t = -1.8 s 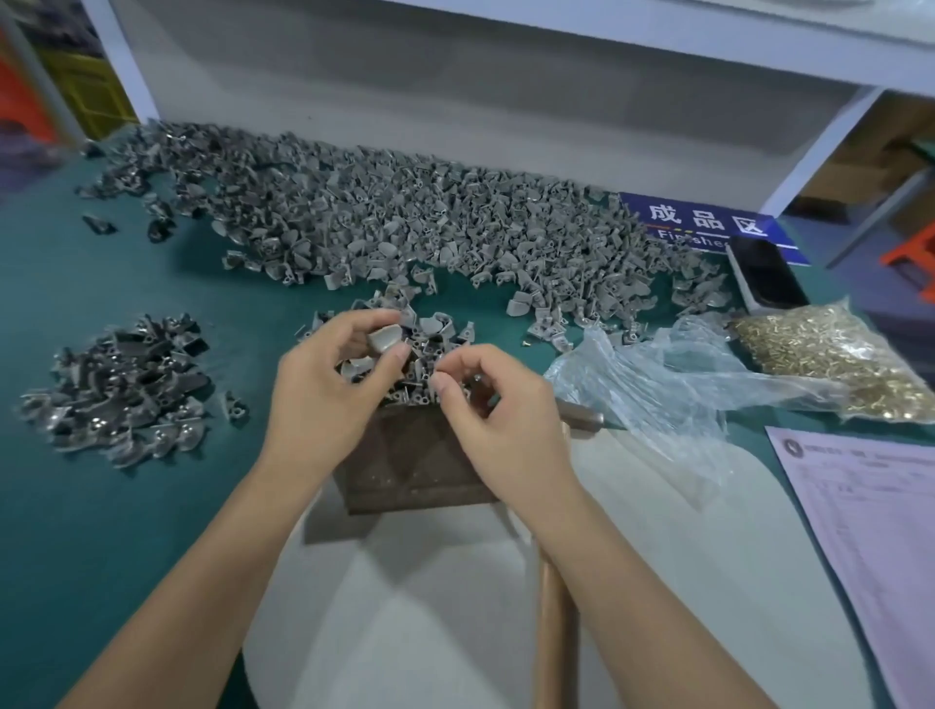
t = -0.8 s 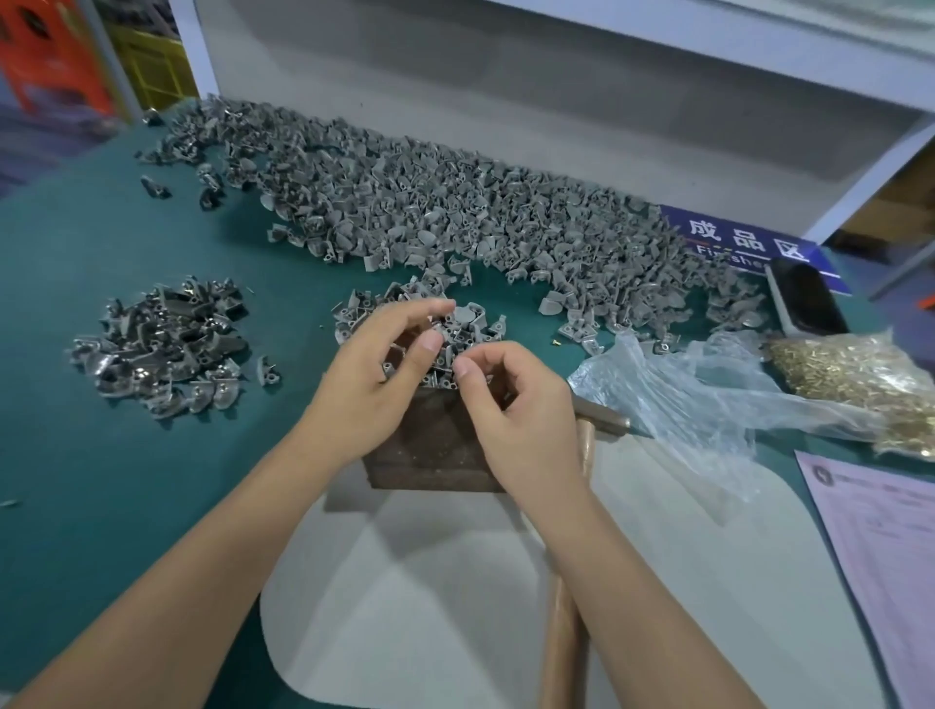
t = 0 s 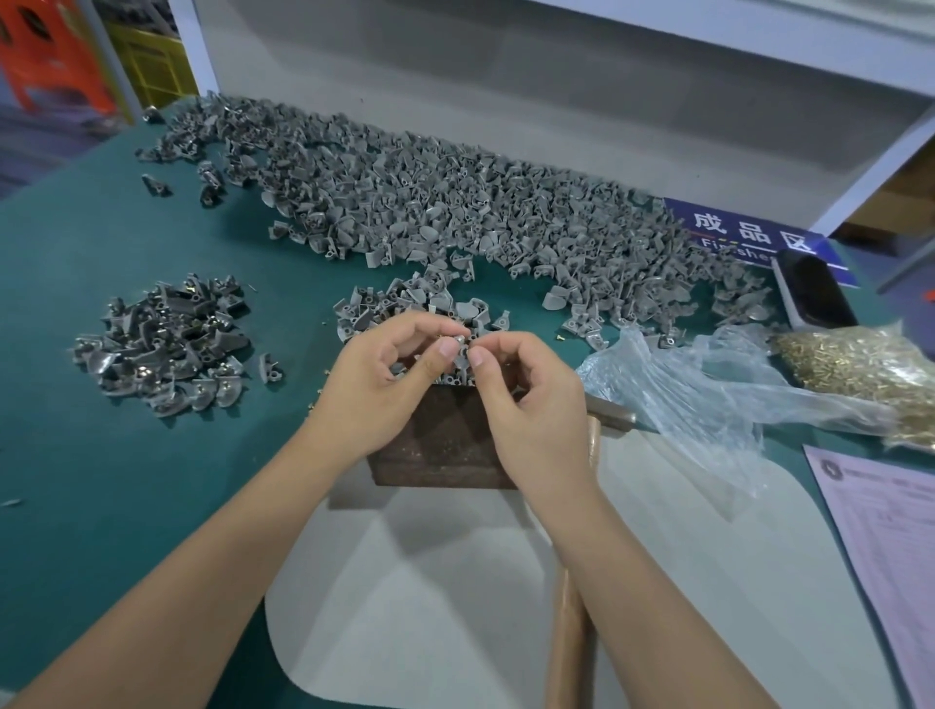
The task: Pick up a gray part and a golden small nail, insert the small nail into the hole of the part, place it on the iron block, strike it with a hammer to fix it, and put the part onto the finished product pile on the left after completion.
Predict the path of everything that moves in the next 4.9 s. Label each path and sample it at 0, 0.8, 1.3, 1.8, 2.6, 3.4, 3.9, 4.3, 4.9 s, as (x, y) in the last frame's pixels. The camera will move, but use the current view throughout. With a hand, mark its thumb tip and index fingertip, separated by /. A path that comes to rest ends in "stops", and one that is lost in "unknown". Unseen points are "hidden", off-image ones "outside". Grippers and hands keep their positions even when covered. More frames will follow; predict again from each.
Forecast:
hammer with wooden handle: (573, 582) (573, 582) (573, 582) (573, 582) (573, 582) (561, 530) (545, 519) (532, 525) (565, 515)
small gray part: (459, 345) (459, 348) (464, 354) (464, 357) (485, 410) (478, 408) stops
small golden nail: (467, 342) (466, 345) (469, 348) (467, 353) (487, 405) (478, 405) stops
left hand: (453, 342)/(465, 333) (451, 346)/(465, 333) (454, 350)/(461, 336) (453, 355)/(459, 344) (485, 404)/(484, 399) (469, 408)/(463, 407) stops
right hand: (477, 351)/(470, 351) (475, 354)/(471, 350) (481, 362)/(476, 359) (483, 365)/(477, 363) (569, 466)/(592, 458) (558, 475)/(516, 455) (545, 463)/(506, 442) (538, 470)/(499, 453) (571, 458)/(526, 425)

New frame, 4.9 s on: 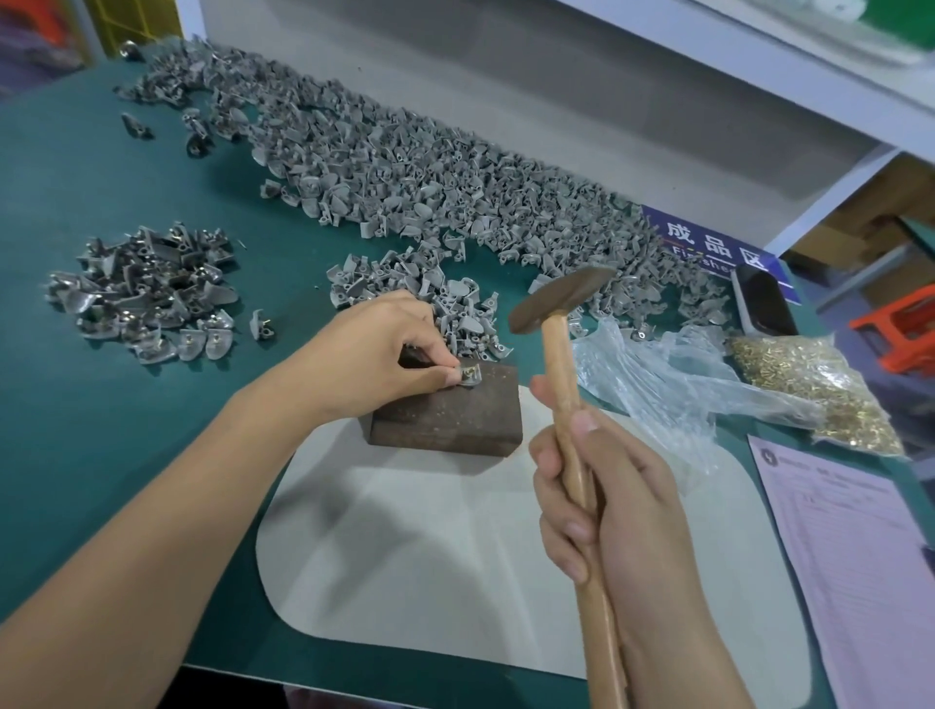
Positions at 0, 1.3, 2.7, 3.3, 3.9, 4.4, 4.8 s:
hammer with wooden handle: (574, 453) (579, 438) (536, 466) (558, 450) (539, 455) (526, 463) (529, 451)
right hand: (567, 418)/(526, 388) (569, 423)/(532, 388) (527, 440)/(492, 421) (558, 428)/(522, 398) (545, 432)/(502, 404) (534, 447)/(496, 418) (538, 435)/(503, 402)

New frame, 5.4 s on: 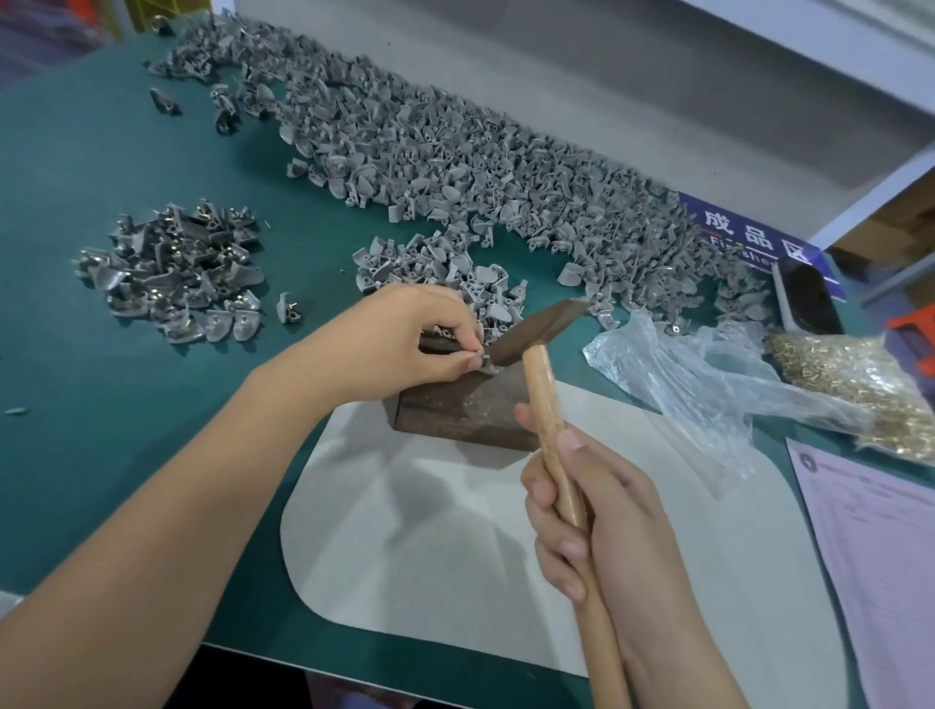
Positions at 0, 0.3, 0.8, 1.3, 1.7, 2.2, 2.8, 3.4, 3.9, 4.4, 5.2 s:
hammer with wooden handle: (561, 468) (553, 468) (572, 450) (568, 453) (557, 465) (567, 461) (561, 462) (526, 469) (554, 453) (546, 467) (534, 464)
right hand: (546, 433)/(516, 409) (545, 425)/(513, 406) (571, 426)/(532, 391) (571, 429)/(531, 395) (561, 439)/(523, 399) (574, 439)/(537, 401) (566, 433)/(525, 400) (536, 435)/(497, 410) (569, 424)/(526, 391) (550, 423)/(517, 398) (539, 426)/(503, 407)

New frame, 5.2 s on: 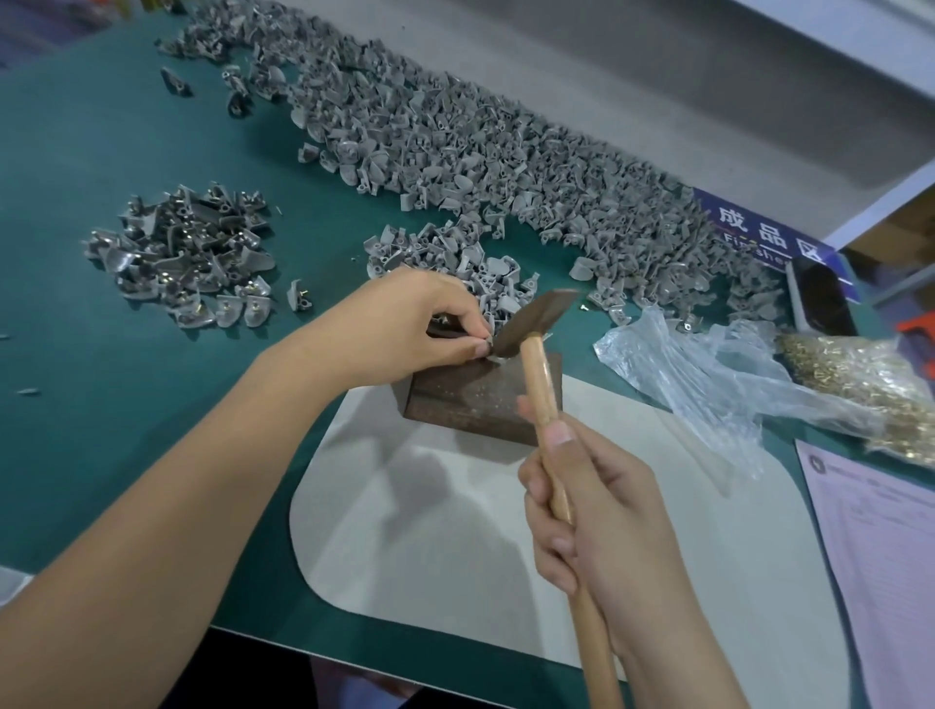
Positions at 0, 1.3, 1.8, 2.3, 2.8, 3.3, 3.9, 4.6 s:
hammer with wooden handle: (554, 459) (571, 534) (558, 506) stops
small gray part: (492, 352) (465, 313) (276, 313) stops
small gray part: hidden hidden hidden hidden hidden hidden (414, 285) (505, 312)
left hand: (481, 345)/(482, 343) (464, 312)/(462, 315) (273, 313)/(264, 314) (270, 317)/(262, 269) (280, 314)/(290, 274) (383, 292)/(402, 275) (432, 303)/(424, 275) (496, 328)/(513, 294)
right hand: (553, 421)/(517, 401) (571, 407)/(578, 375) (354, 313)/(345, 296) (300, 348)/(305, 342) (302, 345)/(309, 346) (524, 291)/(510, 319) (573, 344)/(548, 370) (544, 345)/(538, 323)

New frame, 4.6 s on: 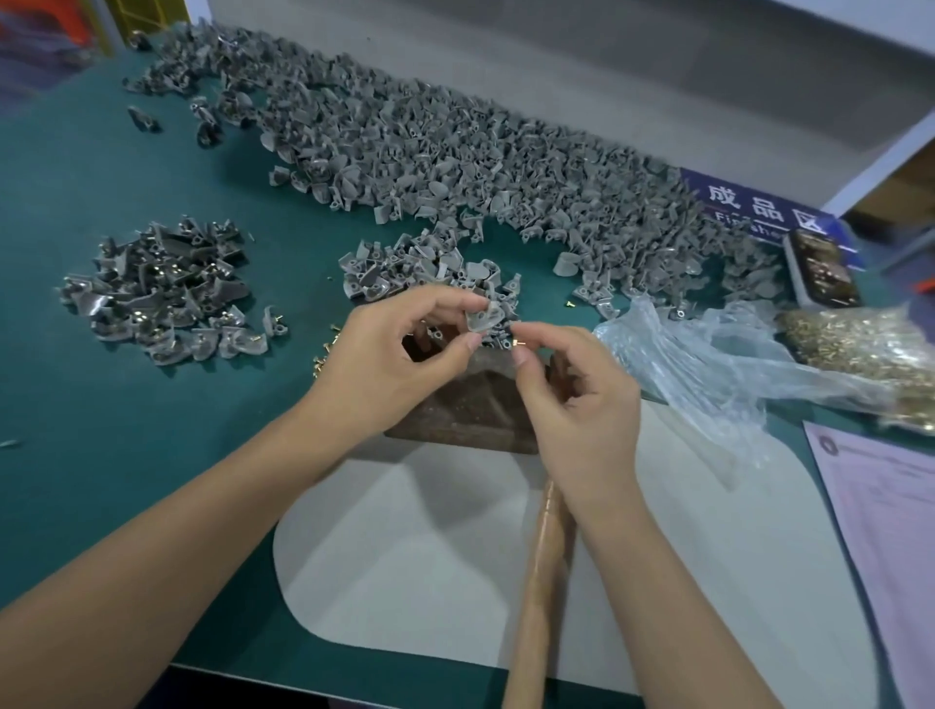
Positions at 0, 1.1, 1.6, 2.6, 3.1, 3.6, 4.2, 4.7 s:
small gray part: (479, 320) (460, 314) (470, 324) (486, 334) (488, 341) (482, 334) (488, 341) (476, 366)
small golden nail: (517, 344) (499, 338) (500, 337) (494, 338) (494, 338) (488, 332) (494, 338) (478, 363)
left hand: (472, 337)/(485, 301) (480, 325)/(492, 316) (485, 334)/(495, 319) (482, 338)/(485, 324) (482, 338)/(482, 328) (475, 338)/(474, 329) (483, 350)/(482, 336) (468, 367)/(459, 365)
right hand: (522, 350)/(512, 329) (509, 341)/(505, 319) (515, 339)/(510, 329) (509, 341)/(504, 334) (508, 342)/(500, 340) (499, 341)/(491, 339) (505, 348)/(498, 335) (549, 444)/(569, 425)

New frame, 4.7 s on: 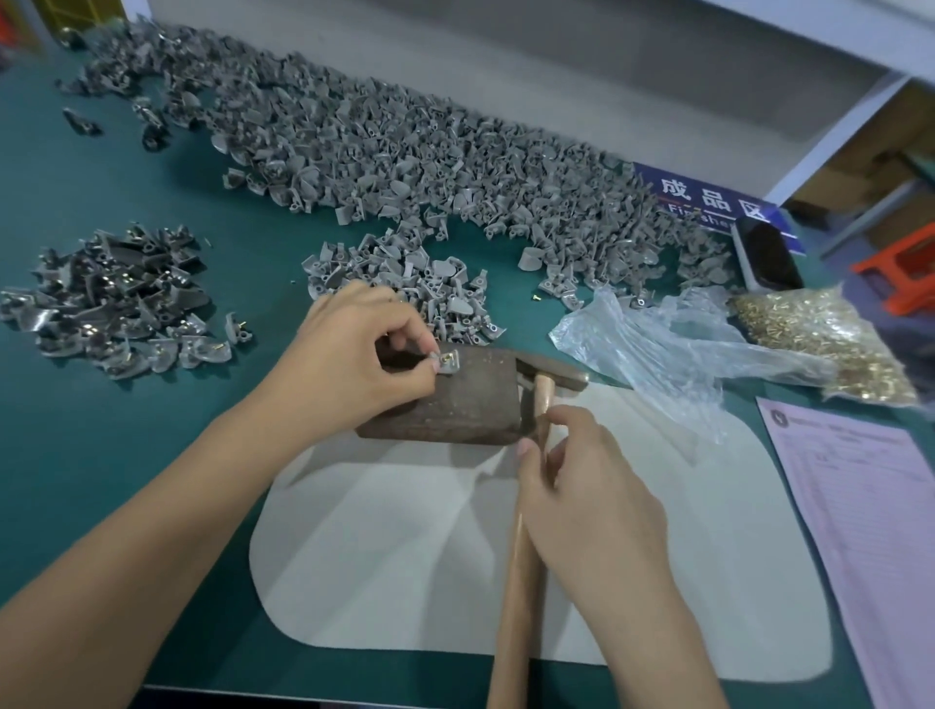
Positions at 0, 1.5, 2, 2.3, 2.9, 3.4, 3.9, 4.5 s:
hammer with wooden handle: (526, 519) (509, 472) (510, 460) (502, 457) (532, 451) (509, 470) (504, 469) (507, 451)
right hand: (523, 434)/(541, 415) (502, 447)/(483, 371) (511, 433)/(486, 365) (509, 426)/(487, 356) (532, 423)/(506, 354) (511, 439)/(482, 373) (504, 429)/(458, 417) (514, 422)/(465, 398)

